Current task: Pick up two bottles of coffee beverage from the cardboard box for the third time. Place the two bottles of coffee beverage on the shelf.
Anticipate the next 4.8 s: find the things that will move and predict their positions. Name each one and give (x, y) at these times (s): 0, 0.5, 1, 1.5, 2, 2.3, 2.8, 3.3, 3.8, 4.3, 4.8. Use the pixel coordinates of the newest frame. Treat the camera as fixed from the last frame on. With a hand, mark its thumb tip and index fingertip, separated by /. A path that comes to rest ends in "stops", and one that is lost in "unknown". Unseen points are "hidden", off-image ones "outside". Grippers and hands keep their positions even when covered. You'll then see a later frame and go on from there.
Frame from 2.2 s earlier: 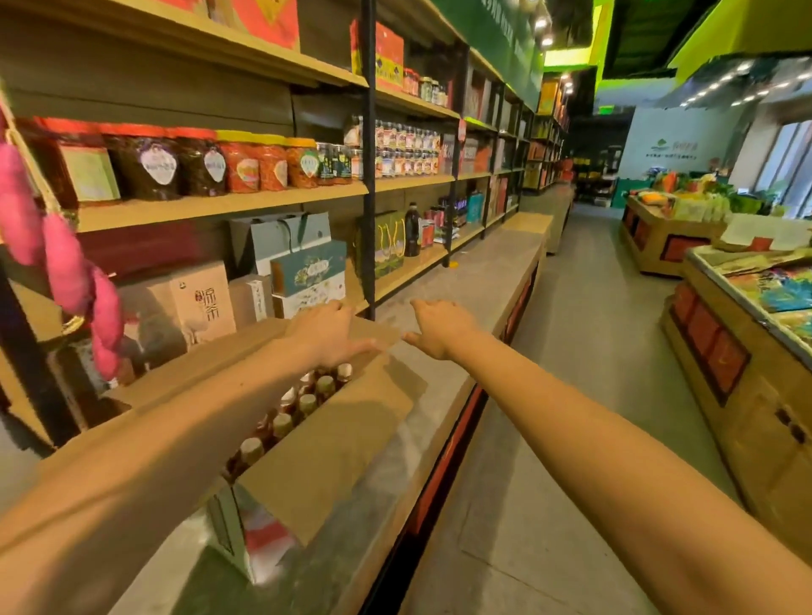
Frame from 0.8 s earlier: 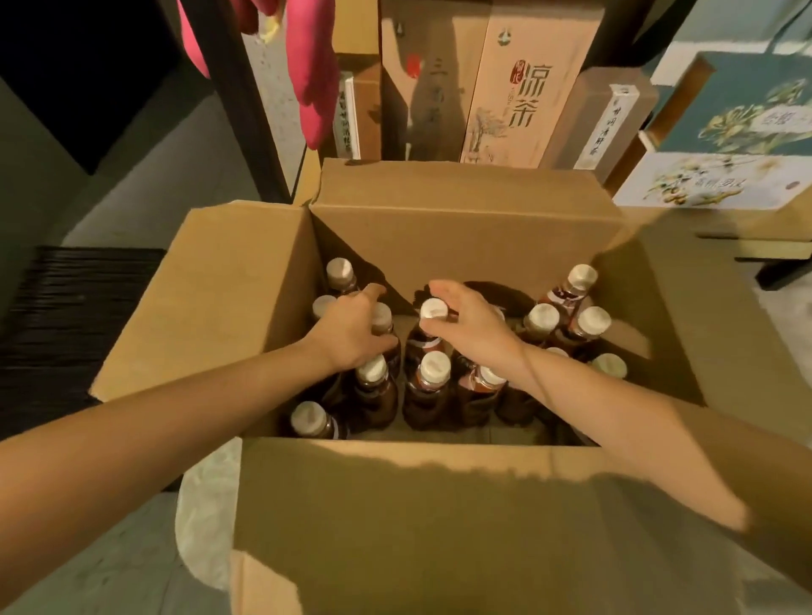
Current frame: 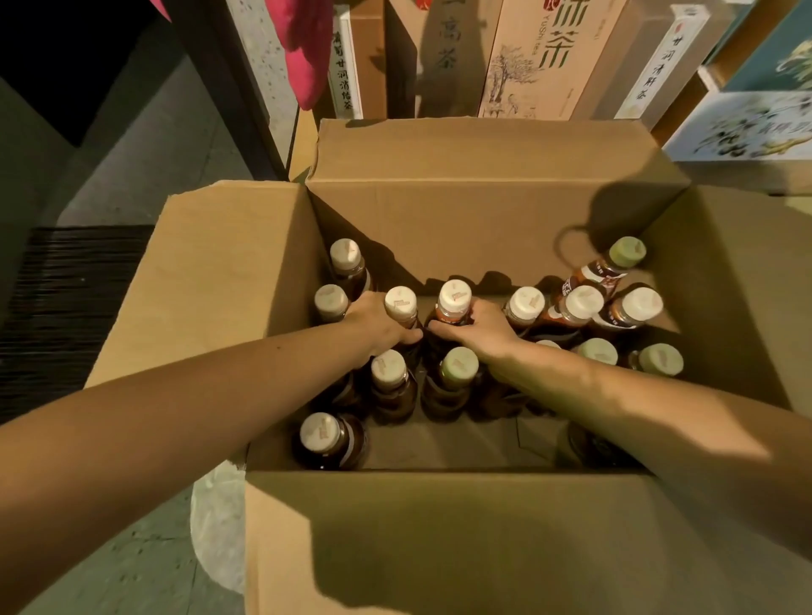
Nescafe coffee bottle: (402, 332) (401, 287) hidden hidden hidden hidden hidden hidden hidden hidden hidden
Nescafe coffee bottle: (449, 325) (457, 268) outside hidden hidden hidden hidden hidden hidden hidden hidden
left hand: (421, 330)/(395, 304) (428, 276)/(417, 243) unknown
right hand: (428, 325)/(442, 307) (430, 260)/(442, 235) unknown

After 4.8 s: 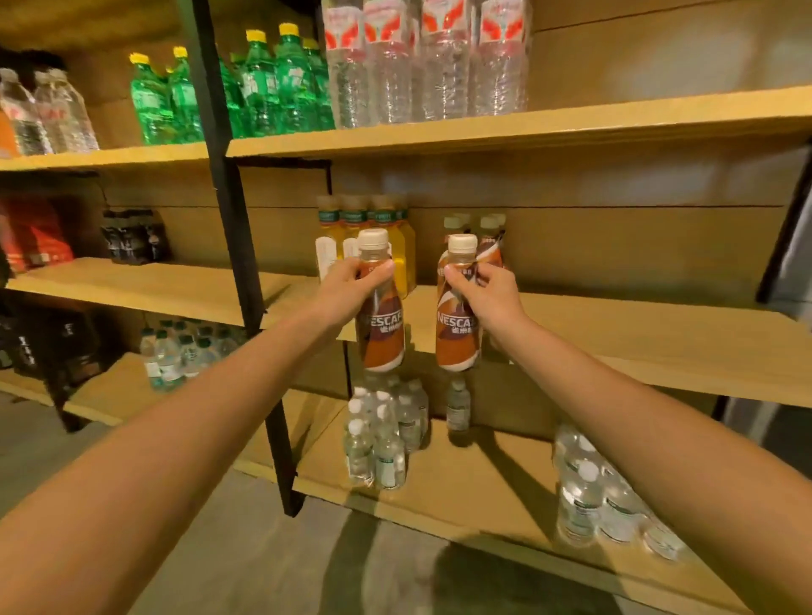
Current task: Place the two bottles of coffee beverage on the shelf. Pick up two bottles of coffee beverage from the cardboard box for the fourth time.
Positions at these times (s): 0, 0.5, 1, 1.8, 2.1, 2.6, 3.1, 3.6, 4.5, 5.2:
Nescafe coffee bottle: (379, 304) (423, 281) (441, 276) (448, 278) (449, 274) (453, 272) (446, 269) (446, 269) hidden hidden
Nescafe coffee bottle: (458, 306) (472, 284) (478, 277) (482, 278) (482, 274) (485, 272) (482, 272) (482, 272) hidden hidden
left hand: (394, 259)/(387, 262) (433, 247)/(433, 246) (453, 247)/(455, 245) (456, 316)/(436, 313) (457, 314)/(439, 309) (460, 311)/(439, 303) (444, 313)/(418, 289) (604, 397)/(588, 331) unknown
right hand: (447, 268)/(452, 269) (467, 249)/(471, 252) (472, 250)/(477, 250) (460, 315)/(490, 312) (464, 313)/(492, 312) (469, 310)/(495, 307) (466, 321)/(502, 314) (592, 414)/(653, 388) unknown

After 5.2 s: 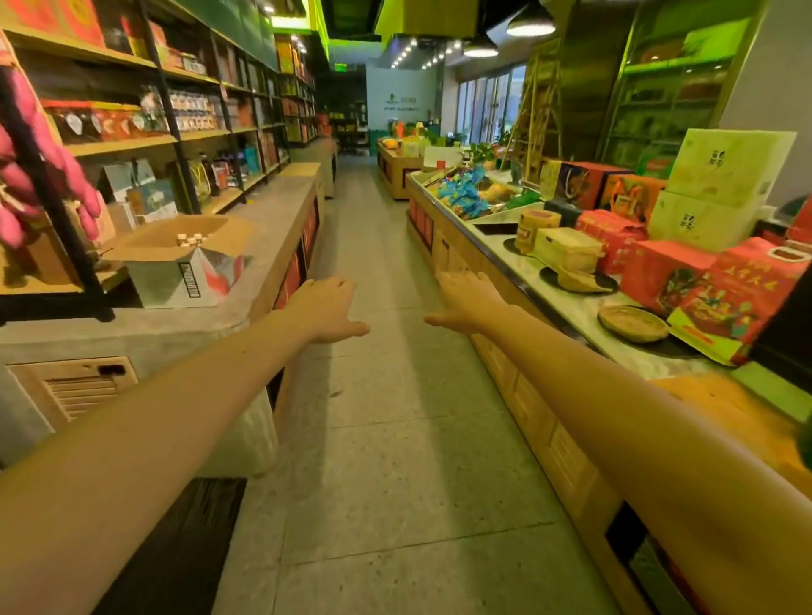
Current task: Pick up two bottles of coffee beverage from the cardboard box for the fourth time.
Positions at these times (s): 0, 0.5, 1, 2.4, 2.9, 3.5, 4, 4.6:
Nescafe coffee bottle: hidden hidden hidden (197, 236) (197, 236) (192, 241) (188, 239) (182, 200)
Nescafe coffee bottle: hidden hidden hidden (198, 244) (198, 244) (195, 253) (192, 250) (177, 212)
left hand: (371, 319)/(354, 279) (355, 237)/(341, 215) (329, 217)/(316, 202) (208, 225)/(188, 223) (192, 253)/(173, 257) (199, 255)/(188, 263) (188, 256)/(175, 262) (164, 214)/(151, 217)
right hand: (418, 313)/(437, 281) (374, 236)/(382, 217) (342, 220)/(347, 205) (213, 221)/(206, 218) (197, 246)/(185, 246) (194, 258)/(187, 262) (189, 255)/(182, 259) (167, 214)/(159, 216)

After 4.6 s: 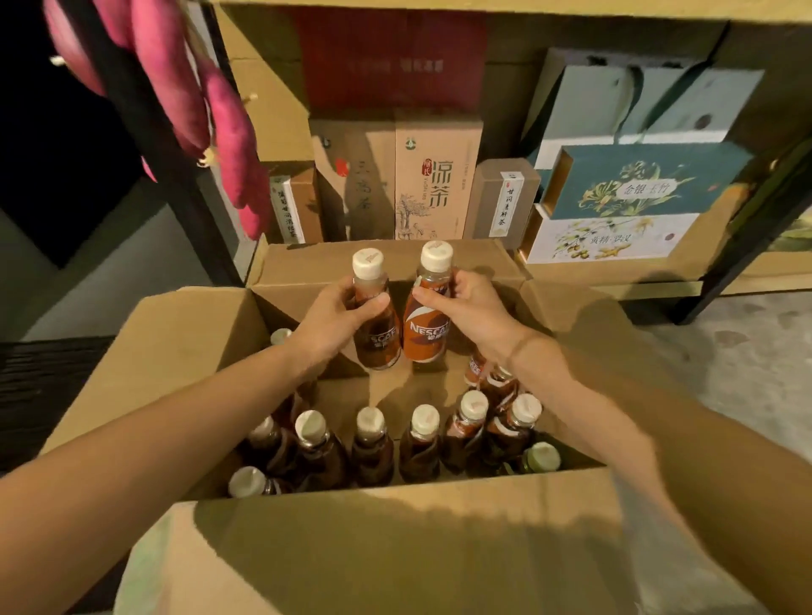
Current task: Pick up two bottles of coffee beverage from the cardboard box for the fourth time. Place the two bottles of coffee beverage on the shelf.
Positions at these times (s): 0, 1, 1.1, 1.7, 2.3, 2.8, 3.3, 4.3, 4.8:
Nescafe coffee bottle: (428, 306) outside hidden hidden hidden hidden hidden hidden hidden

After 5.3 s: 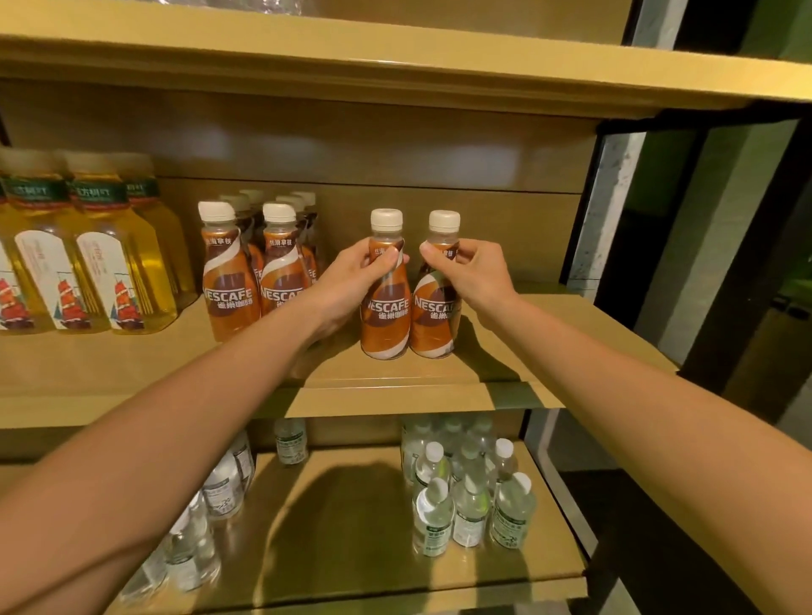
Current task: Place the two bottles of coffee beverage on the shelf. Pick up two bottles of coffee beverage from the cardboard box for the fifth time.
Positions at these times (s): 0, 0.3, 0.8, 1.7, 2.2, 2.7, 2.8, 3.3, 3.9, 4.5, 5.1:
Nescafe coffee bottle: (386, 287) (386, 288) (386, 280) (378, 255) (387, 266) hidden hidden hidden hidden hidden hidden
Nescafe coffee bottle: (436, 287) (436, 287) (436, 279) (419, 255) (430, 267) hidden hidden hidden hidden hidden hidden
left hand: (398, 251)/(402, 243) (407, 285)/(391, 264) (403, 329)/(368, 337) (386, 302)/(362, 304) (520, 378)/(487, 325) outside unknown
right hand: (422, 248)/(432, 249) (422, 288)/(439, 279) (418, 327)/(431, 322) (406, 308)/(425, 299) (537, 357)/(566, 342) outside unknown

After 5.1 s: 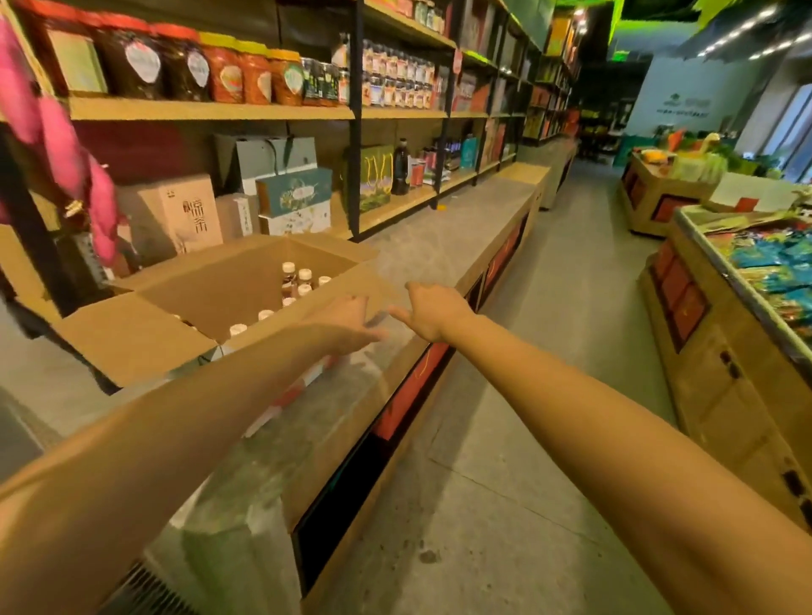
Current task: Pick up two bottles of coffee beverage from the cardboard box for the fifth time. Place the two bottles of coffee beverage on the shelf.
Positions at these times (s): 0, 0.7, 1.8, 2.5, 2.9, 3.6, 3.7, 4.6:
Nescafe coffee bottle: hidden (246, 336) (248, 363) (247, 341) (220, 264) (89, 192) (38, 226) hidden
Nescafe coffee bottle: hidden (269, 321) (268, 342) (264, 330) (241, 266) (119, 192) (72, 215) hidden
left hand: (383, 321)/(367, 295) (252, 312)/(232, 303) (257, 349)/(240, 348) (260, 326)/(242, 327) (229, 251)/(222, 245) (79, 156)/(55, 158) (34, 172)/outside unknown
right hand: (381, 302)/(402, 286) (272, 304)/(264, 297) (267, 337)/(250, 333) (259, 329)/(256, 329) (233, 260)/(226, 260) (84, 167)/(63, 169) (41, 179)/(5, 182) unknown

